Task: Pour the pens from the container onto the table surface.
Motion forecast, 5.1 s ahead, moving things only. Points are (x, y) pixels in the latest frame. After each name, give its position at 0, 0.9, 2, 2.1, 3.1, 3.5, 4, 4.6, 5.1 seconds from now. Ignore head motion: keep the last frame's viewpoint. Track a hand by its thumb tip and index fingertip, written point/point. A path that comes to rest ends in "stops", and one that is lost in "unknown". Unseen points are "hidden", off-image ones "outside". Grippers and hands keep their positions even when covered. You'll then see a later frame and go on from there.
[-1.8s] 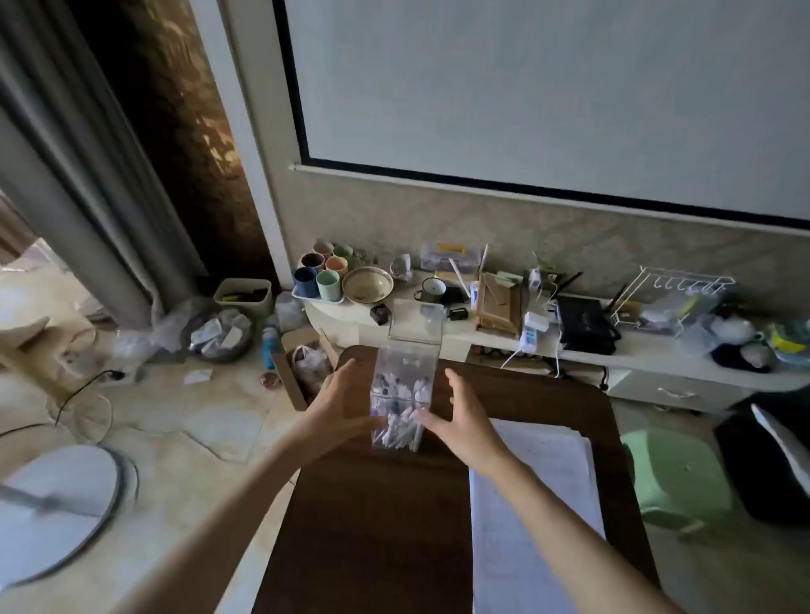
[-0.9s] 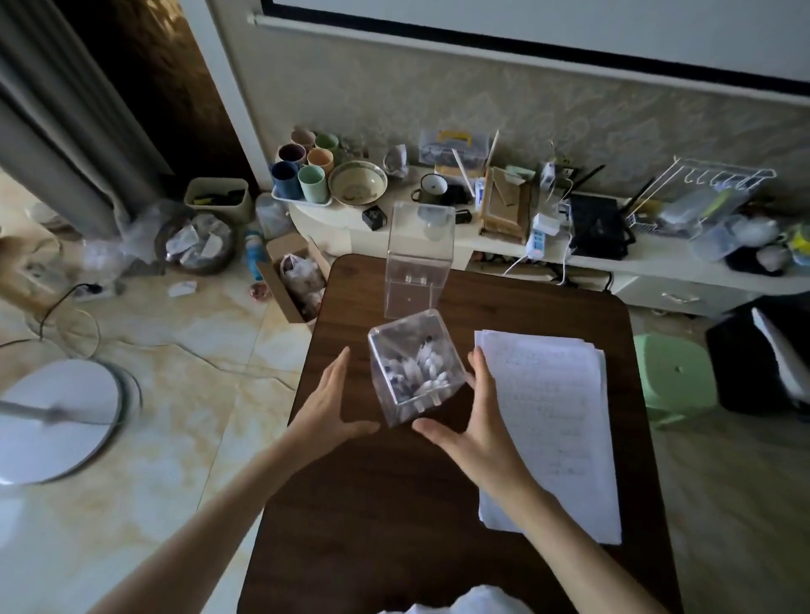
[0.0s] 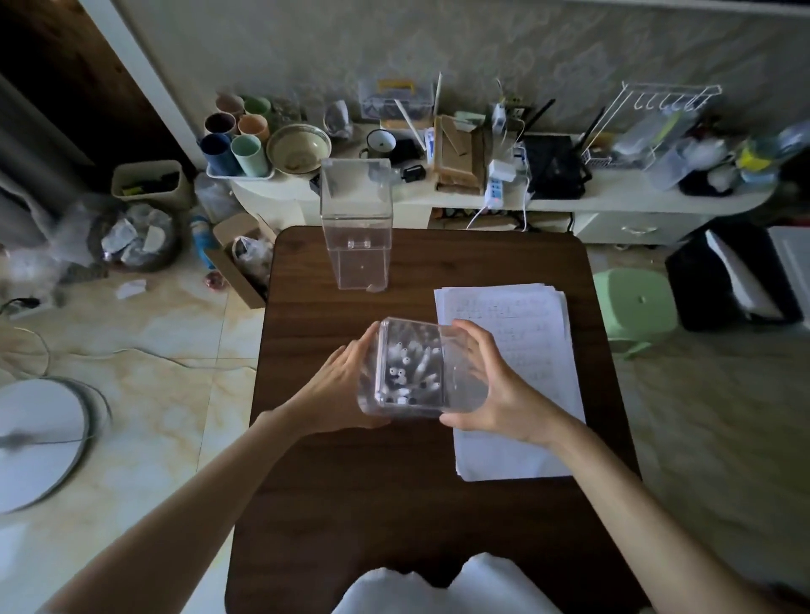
clear plastic pen container: (415, 368) (415, 369) (398, 328) (399, 329) (450, 367) (466, 302) (447, 212) (436, 196) (437, 221)
bunch of pens: (411, 367) (400, 370) (426, 384) stops
translucent pen with blue end: hidden hidden (387, 406) (387, 406) (387, 406) (287, 344) (333, 338) (337, 353) (337, 353)
left hand: (398, 417)/(378, 332) (394, 415)/(416, 342) (389, 370)/(412, 285) (409, 373)/(414, 287) (418, 367)/(440, 351) (314, 343)/(275, 324) (354, 344)/(319, 328) (377, 258)/(337, 213) (376, 253)/(343, 225)
right hand: (434, 418)/(449, 321) (520, 426)/(528, 350) (491, 400)/(519, 321) (494, 404)/(521, 325) (495, 400)/(464, 311) (456, 342)/(499, 261) (424, 247)/(463, 188) (417, 227)/(453, 174) (419, 254)/(455, 197)

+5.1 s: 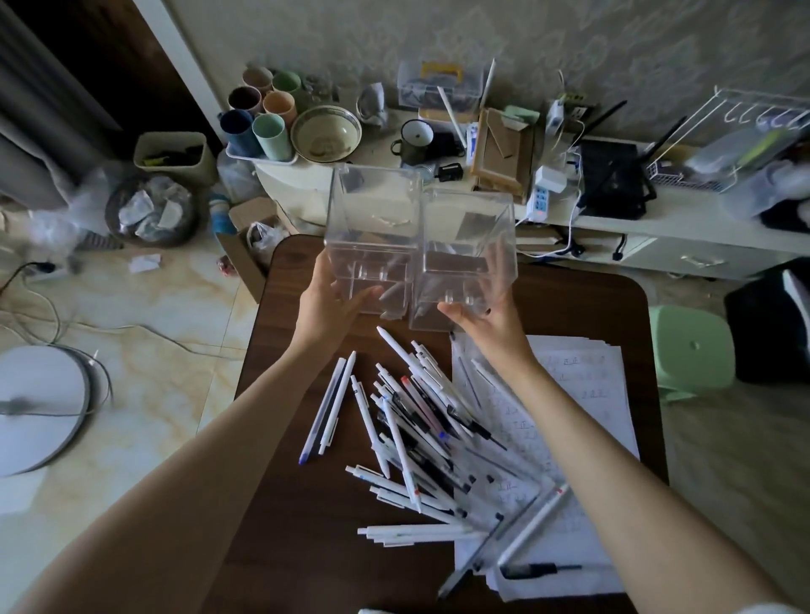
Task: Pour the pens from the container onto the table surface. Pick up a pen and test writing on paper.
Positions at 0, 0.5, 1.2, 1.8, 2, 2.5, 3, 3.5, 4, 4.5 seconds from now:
clear plastic pen container: (463, 260) (448, 268) stops
stack of written paper: (547, 462) (547, 462) (547, 462) (547, 462) (547, 462) (547, 462) (541, 463) (524, 452) (535, 451) (611, 506)
bunch of pens: (428, 443) (428, 443) (428, 443) (428, 446) (420, 435) (401, 414) stops
left hand: (383, 290)/(347, 250) (384, 405)/(371, 368) (431, 512)/(425, 439) (542, 554)/(550, 514) (512, 516)/(518, 481) (487, 497)/(485, 441) (487, 493)/(486, 440) (478, 478)/(487, 442) stops
right hand: (434, 304)/(491, 234) (462, 391)/(476, 365) (507, 463)/(498, 432) (583, 527)/(607, 492) (566, 532)/(605, 487) (603, 507)/(622, 491) (600, 488)/(611, 495) (581, 496)/(602, 496) (580, 513)/(589, 483) (662, 582)/(675, 562)

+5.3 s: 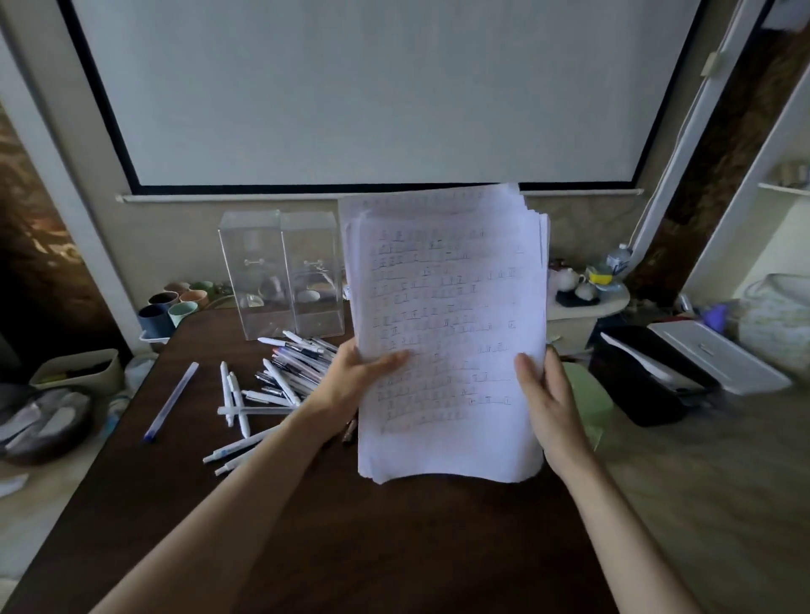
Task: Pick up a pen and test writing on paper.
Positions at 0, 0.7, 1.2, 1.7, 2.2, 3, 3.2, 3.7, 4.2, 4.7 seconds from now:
stack of written paper: (448, 335) (495, 356) (464, 424) (468, 447) (477, 439) stops
frosted capped pen: hidden hidden hidden hidden hidden (362, 362) (367, 370) (353, 405) (393, 476) (440, 497)
translucent pen with blue end: (171, 401) (171, 401) (171, 401) (171, 401) (171, 401) (171, 401) (173, 385) (202, 384) stops
left hand: (408, 359)/(409, 346) (398, 397)/(394, 385) (341, 449)/(327, 401) (312, 449)/(287, 401) (302, 448)/(275, 405) (264, 409)/(227, 362) (231, 394)/(182, 371) (291, 406)/(276, 359) (368, 481)/(363, 481) (404, 516)/(397, 514)
right hand: (510, 350)/(514, 337) (555, 383)/(551, 371) (510, 414)/(503, 406) (509, 428)/(510, 428) (358, 399)/(375, 392) (349, 381)/(372, 357) (363, 389)/(376, 378) (372, 416)/(364, 399) (404, 475)/(409, 472) (392, 508)/(404, 504)

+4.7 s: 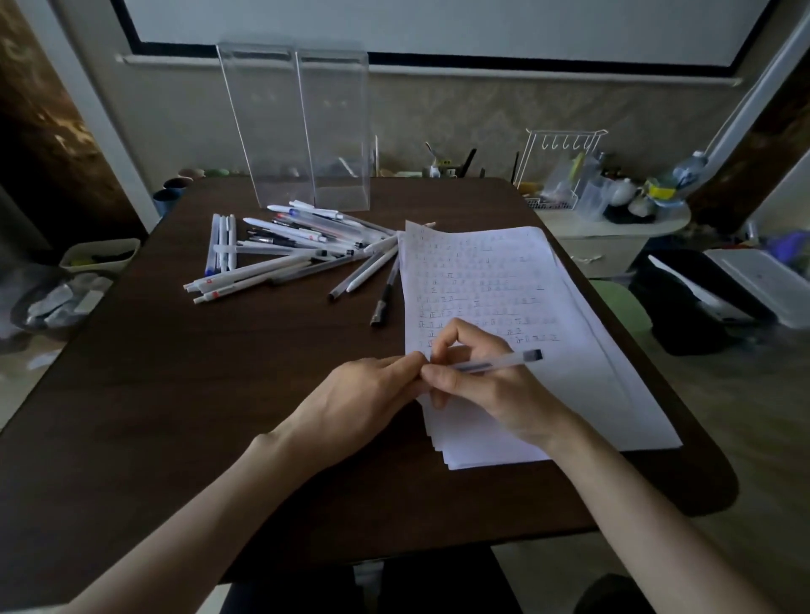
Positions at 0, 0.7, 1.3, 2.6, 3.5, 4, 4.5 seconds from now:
frosted capped pen: (481, 365) (570, 349) (517, 352) (530, 348) (466, 361) (198, 367) (203, 343)
left hand: (436, 379)/(426, 383) (454, 441)/(456, 385) (449, 431)/(452, 420) (419, 444)/(455, 389) (416, 416)/(416, 418) (189, 395)/(192, 401) (246, 376)/(220, 357)
right hand: (423, 370)/(437, 369) (486, 331)/(494, 351) (456, 361)/(483, 379) (451, 343)/(486, 370) (420, 340)/(415, 392) (362, 261)/(381, 293) (378, 291)/(378, 294)

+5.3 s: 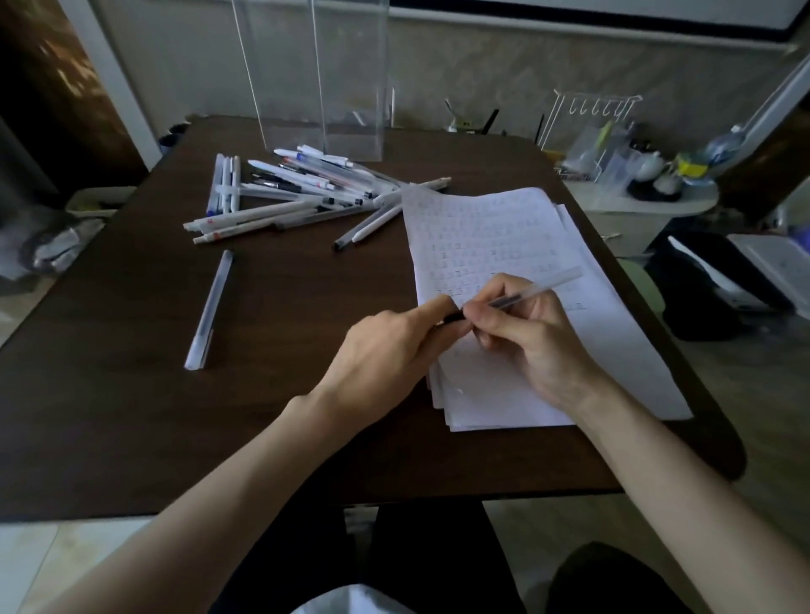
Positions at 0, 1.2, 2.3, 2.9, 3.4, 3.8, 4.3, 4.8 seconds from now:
clear pen with black grip: (506, 300) (540, 304) (542, 299) (472, 299) (270, 267) (264, 290) (266, 298) (266, 298)
white click pen: (377, 223) (377, 223) (377, 223) (377, 223) (377, 223) (361, 231) (449, 233) (565, 255)
left hand: (470, 324)/(450, 332) (472, 401)/(469, 376) (420, 340)/(426, 318) (423, 349)/(419, 330) (276, 302)/(267, 304) (277, 348)/(251, 339) (454, 301)/(431, 292) (477, 371)/(447, 286)
right hand: (462, 307)/(469, 322) (480, 323)/(513, 335) (463, 274)/(474, 294) (427, 273)/(449, 324) (376, 203)/(374, 244) (365, 227)/(361, 224) (435, 274)/(428, 281) (649, 192)/(566, 244)

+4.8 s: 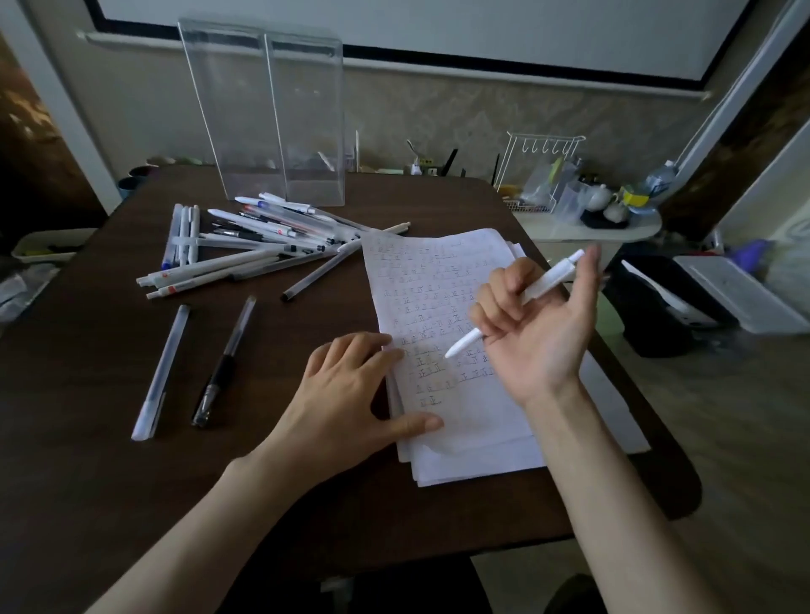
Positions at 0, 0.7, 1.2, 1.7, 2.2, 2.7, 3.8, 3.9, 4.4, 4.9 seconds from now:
white click pen: (516, 303) (506, 322) (504, 362) (510, 343) (510, 340) (507, 340) (303, 353) (274, 356) (254, 352) (258, 358)
frosted pen with dark end: (319, 272) (319, 272) (319, 272) (319, 272) (319, 272) (319, 272) (319, 272) (319, 272) (267, 226) (465, 317)
left hand: (440, 422)/(409, 332) (440, 429)/(409, 334) (439, 430)/(408, 339) (436, 424)/(419, 341) (432, 426)/(420, 341) (434, 425)/(419, 341) (322, 429)/(325, 362) (302, 420)/(295, 369) (277, 396)/(263, 365) (410, 343)/(408, 341)
right hand: (586, 243)/(516, 293) (463, 278)/(452, 287) (440, 337)/(445, 343) (450, 354)/(480, 378) (453, 361)/(480, 380) (448, 362)/(476, 381) (372, 289)/(353, 273) (352, 261)/(334, 254) (281, 236)/(288, 234) (421, 316)/(422, 314)

